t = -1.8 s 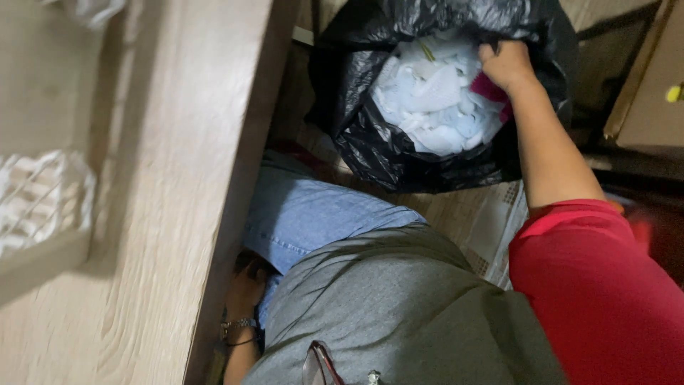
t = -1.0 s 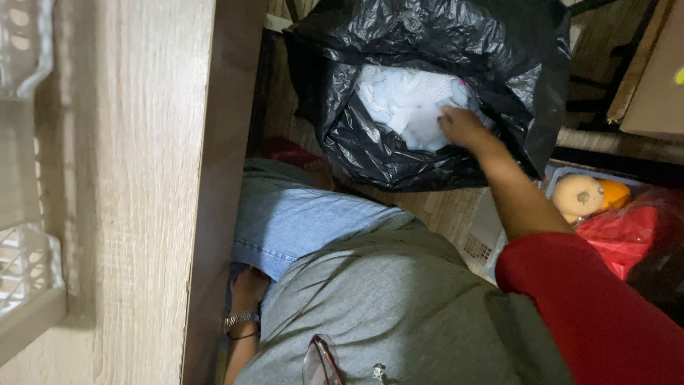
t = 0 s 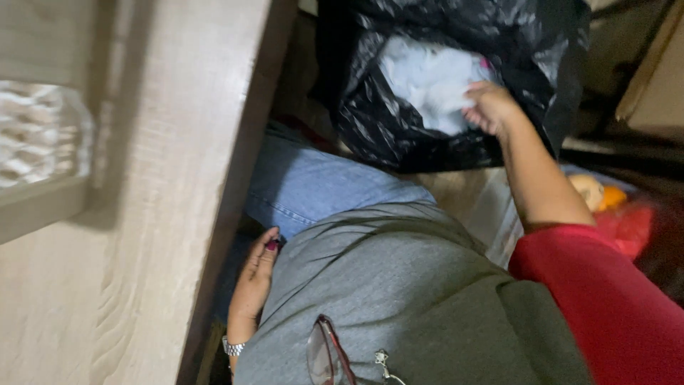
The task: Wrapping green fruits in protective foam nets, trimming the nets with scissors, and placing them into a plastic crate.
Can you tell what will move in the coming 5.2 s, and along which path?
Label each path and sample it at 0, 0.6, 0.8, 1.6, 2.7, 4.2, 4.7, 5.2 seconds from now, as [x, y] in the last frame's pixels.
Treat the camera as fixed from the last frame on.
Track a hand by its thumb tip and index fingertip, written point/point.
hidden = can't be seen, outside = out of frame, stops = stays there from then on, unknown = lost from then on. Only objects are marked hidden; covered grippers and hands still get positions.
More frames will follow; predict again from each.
white foam net sleeve: hidden hidden hidden hidden outside hidden hidden [135, 353]
short white foam net: [449, 98] [461, 42] [461, 42] [461, 42] hidden hidden hidden hidden
left hand: [272, 246]/[277, 230] [271, 238]/[275, 234] [271, 236]/[276, 234] [275, 230]/[280, 237] outside unknown
right hand: [466, 93]/[465, 85] [445, 125]/[439, 111] [436, 122]/[437, 107] [452, 96]/[465, 101] outside unknown

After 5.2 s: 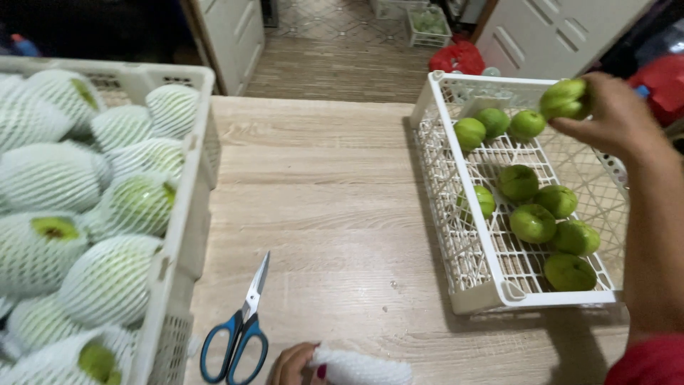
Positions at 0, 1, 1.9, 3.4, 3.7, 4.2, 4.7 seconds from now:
white foam net sleeve: [361, 369] outside outside [375, 319] [371, 317] [374, 320] [401, 349]
green guava: [565, 101] [386, 358] [373, 357] [377, 343] [375, 338] [376, 343] [401, 375]
blue-handled scissors: [244, 324] [244, 324] [244, 324] [244, 324] [244, 324] [244, 324] [246, 303]
left hand: [320, 363]/[317, 349] outside outside/[363, 382] [372, 365]/[345, 321] [373, 370]/[344, 335] [378, 379]/[345, 334] [248, 360]/[226, 340]
right hand: [552, 125]/[573, 98] outside/[391, 324] outside/[428, 366] [388, 346]/[376, 296] [378, 332]/[377, 301] [385, 338]/[378, 296] [430, 377]/[388, 317]

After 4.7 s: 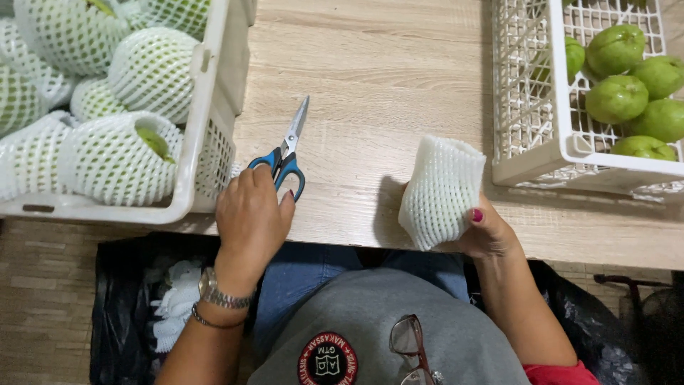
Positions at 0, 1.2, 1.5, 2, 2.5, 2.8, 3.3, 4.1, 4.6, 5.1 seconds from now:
white foam net sleeve: [441, 192] [443, 224] [443, 215] [441, 204] [432, 199] [422, 193] [402, 193] [409, 191] [442, 197] [465, 198]
green guava: [439, 209] [450, 234] [448, 225] [451, 213] [442, 208] [435, 202] [416, 201] [418, 201] [441, 198] [463, 197]
blue-handled scissors: [285, 155] [363, 267] [363, 263] [363, 266] [368, 261] [369, 261] [376, 247] [376, 233] [379, 241] [369, 261]
left hand: [287, 198]/[268, 176] [357, 298]/[355, 265] [350, 290]/[345, 278] [350, 302]/[349, 256] [360, 290]/[349, 292] [358, 297]/[357, 281] [376, 279]/[375, 280] [376, 272]/[363, 245] [376, 283]/[364, 253] [357, 297]/[344, 290]
right hand: [468, 213]/[431, 168] [454, 251]/[431, 205] [454, 236]/[432, 195] [456, 235]/[441, 181] [430, 241]/[445, 172] [431, 223]/[450, 169] [412, 216]/[428, 173] [414, 213]/[410, 177] [444, 237]/[438, 162] [462, 237]/[461, 168]

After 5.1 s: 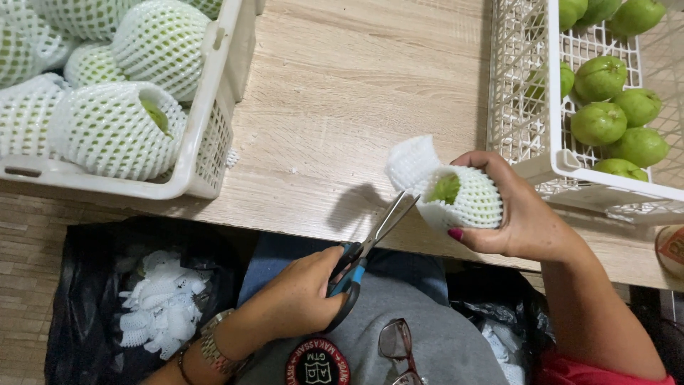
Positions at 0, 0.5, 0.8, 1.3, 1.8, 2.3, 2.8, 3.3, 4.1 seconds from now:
white foam net sleeve: [460, 200] [453, 225] [450, 222] [440, 213] [425, 216] [431, 208] [424, 222] [431, 213] [457, 226]
green guava: [460, 198] [455, 221] [456, 221] [440, 212] [425, 213] [431, 205] [422, 215] [431, 211] [457, 222]
blue-handled scissors: [362, 255] [373, 256] [372, 254] [356, 194] [321, 176] [337, 168] [336, 174] [336, 174] [341, 186]
left hand: [347, 292]/[334, 284] [369, 286]/[362, 274] [361, 281]/[345, 280] [340, 227]/[326, 218] [397, 237]/[428, 172] [349, 213]/[338, 177] [412, 287]/[395, 178] [402, 258]/[391, 184] [322, 220]/[317, 201]
right hand: [454, 238]/[457, 171] [456, 258]/[439, 192] [456, 256]/[439, 190] [456, 207]/[423, 186] [427, 208]/[408, 172] [466, 209]/[427, 182] [404, 258]/[449, 191] [447, 239]/[423, 182] [479, 236]/[447, 203]

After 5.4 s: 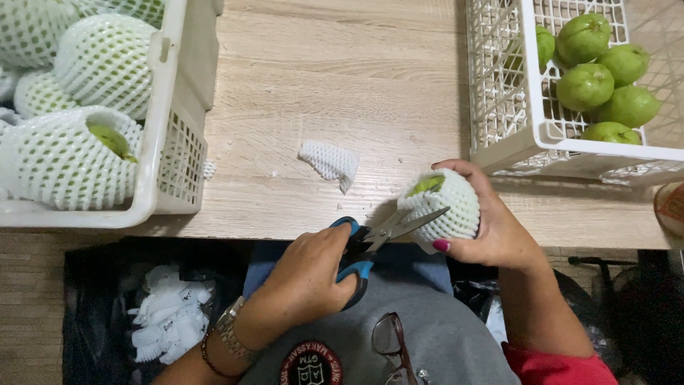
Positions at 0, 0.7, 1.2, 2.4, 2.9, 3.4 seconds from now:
white foam net sleeve: [440, 210] [438, 203] [408, 220] outside hidden hidden
green guava: [439, 204] [436, 195] [408, 220] outside hidden hidden
blue-handled scissors: [369, 244] [346, 204] [314, 176] stops
left hand: [351, 274]/[349, 245] [329, 233]/[319, 219] [391, 255]/[428, 219] outside unknown
right hand: [439, 246]/[441, 171] [431, 238]/[444, 157] [429, 246]/[407, 173] [476, 198]/[490, 177] [468, 189]/[479, 172] [478, 227]/[478, 216]

